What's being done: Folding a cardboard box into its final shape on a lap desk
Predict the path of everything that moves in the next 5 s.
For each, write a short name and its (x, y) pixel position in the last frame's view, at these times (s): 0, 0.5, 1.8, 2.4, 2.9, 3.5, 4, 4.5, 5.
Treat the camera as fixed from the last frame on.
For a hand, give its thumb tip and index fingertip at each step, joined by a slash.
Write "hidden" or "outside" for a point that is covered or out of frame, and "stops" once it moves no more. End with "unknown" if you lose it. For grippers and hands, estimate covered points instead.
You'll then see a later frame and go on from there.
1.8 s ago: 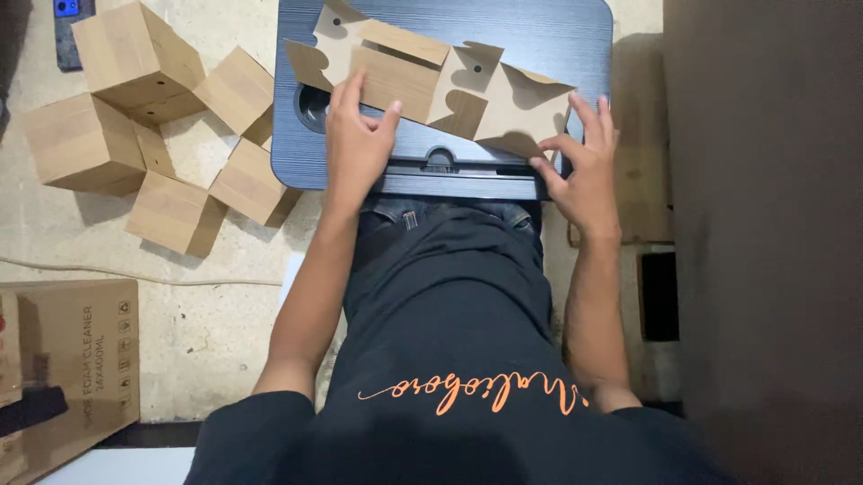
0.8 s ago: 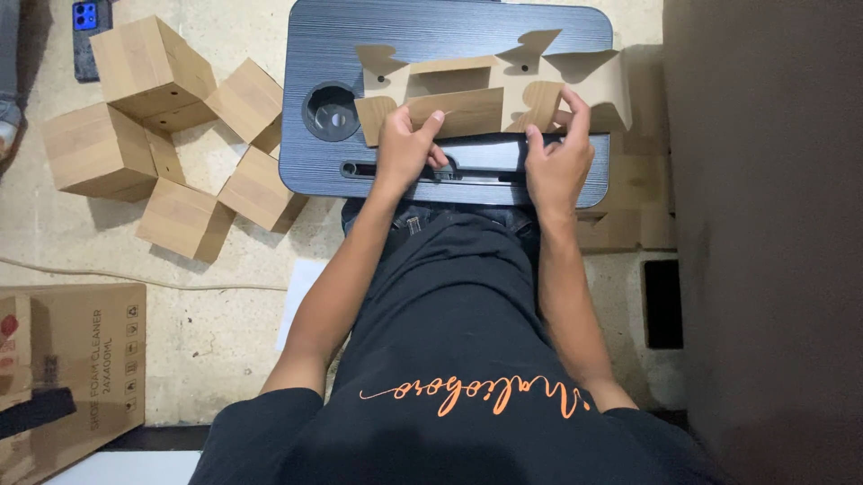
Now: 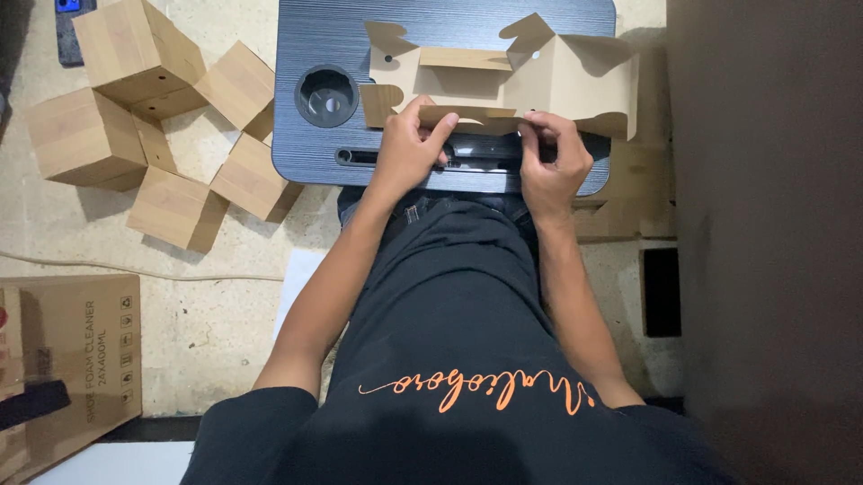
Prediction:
brown wood-print folding cardboard box: (496, 81) (496, 79) (493, 76) (497, 75) (497, 73) (498, 74) (510, 79) (518, 73) (525, 73)
left hand: (454, 116)/(447, 122) (454, 118)/(444, 125) (458, 130)/(464, 119) (459, 132)/(465, 122) (462, 136)/(468, 124) (464, 137)/(472, 122) (451, 130)/(449, 99) (415, 113)/(400, 76) (446, 107)/(443, 63)
right hand: (522, 119)/(531, 117) (517, 124)/(512, 109) (470, 140)/(468, 108) (498, 127)/(490, 112) (499, 127)/(483, 123) (489, 126)/(475, 122) (506, 124)/(486, 115) (508, 121)/(494, 95) (501, 123)/(485, 109)

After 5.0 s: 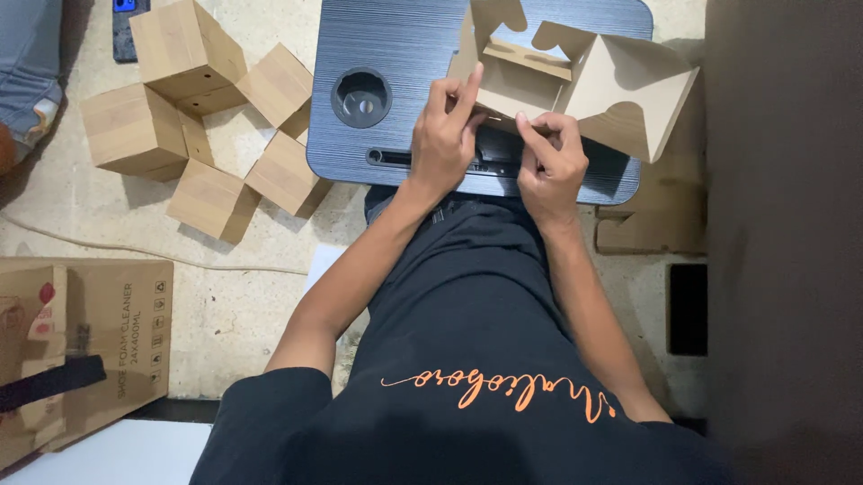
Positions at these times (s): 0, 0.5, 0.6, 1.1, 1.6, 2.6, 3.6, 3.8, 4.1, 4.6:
brown wood-print folding cardboard box: (560, 81) (564, 85) (565, 84) (557, 63) (532, 57) (485, 72) (468, 70) (468, 68) (470, 71) (471, 76)
left hand: (478, 112)/(479, 69) (483, 116)/(507, 80) (486, 118)/(512, 85) (493, 125)/(509, 88) (432, 90)/(416, 56) (495, 161)/(516, 147) (485, 105)/(490, 107) (479, 108)/(488, 113) (474, 112)/(485, 123) (500, 130)/(504, 120)
right hand: (534, 129)/(518, 115) (540, 132)/(519, 114) (541, 133)/(519, 113) (516, 137)/(521, 103) (484, 151)/(537, 117) (492, 153)/(569, 75) (538, 125)/(552, 130) (539, 126)/(553, 122) stops

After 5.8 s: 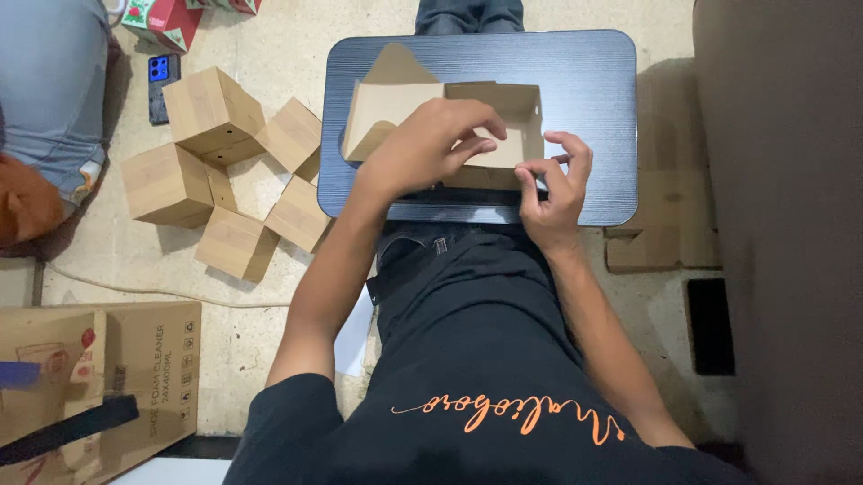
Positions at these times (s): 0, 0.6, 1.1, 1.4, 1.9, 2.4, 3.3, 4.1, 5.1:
brown wood-print folding cardboard box: (456, 124) (455, 115) (466, 114) (465, 114) (464, 114) (463, 115) (467, 112) (486, 114) (484, 110)
left hand: (489, 152)/(495, 142) (468, 166)/(466, 158) (473, 166)/(480, 145) (477, 170)/(481, 147) (485, 177)/(486, 152) (491, 183)/(490, 157) (474, 161)/(481, 165) (462, 123)/(448, 137) (453, 65)/(454, 39)
right hand: (518, 163)/(523, 168) (510, 171)/(515, 173) (508, 172)/(512, 174) (510, 172)/(512, 175) (509, 173)/(511, 177) (509, 173)/(511, 178) (507, 174)/(507, 176) (553, 163)/(567, 117) (549, 54)/(555, 44)

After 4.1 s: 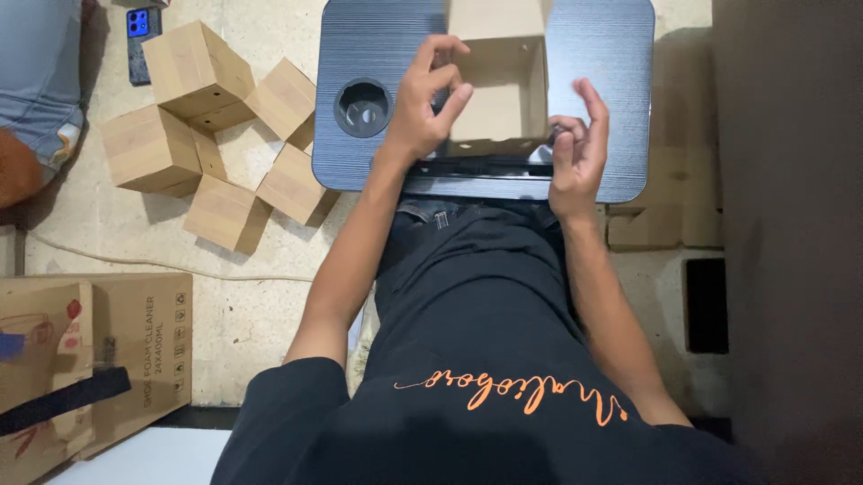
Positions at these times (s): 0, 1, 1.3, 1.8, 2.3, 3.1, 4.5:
brown wood-print folding cardboard box: (496, 78) (494, 74) (497, 106) (496, 111) (496, 111) (502, 103) (499, 104)
left hand: (470, 88)/(455, 103) (463, 21)/outside (458, 78)/(469, 30) (446, 96)/(470, 57) (449, 96)/(470, 57) (448, 118)/(471, 86) (453, 141)/(460, 137)
right hand: (566, 134)/(583, 84) (568, 11)/(576, 1) (555, 78)/(560, 54) (553, 86)/(558, 63) (555, 84)/(559, 63) (552, 112)/(552, 90) (532, 149)/(534, 142)

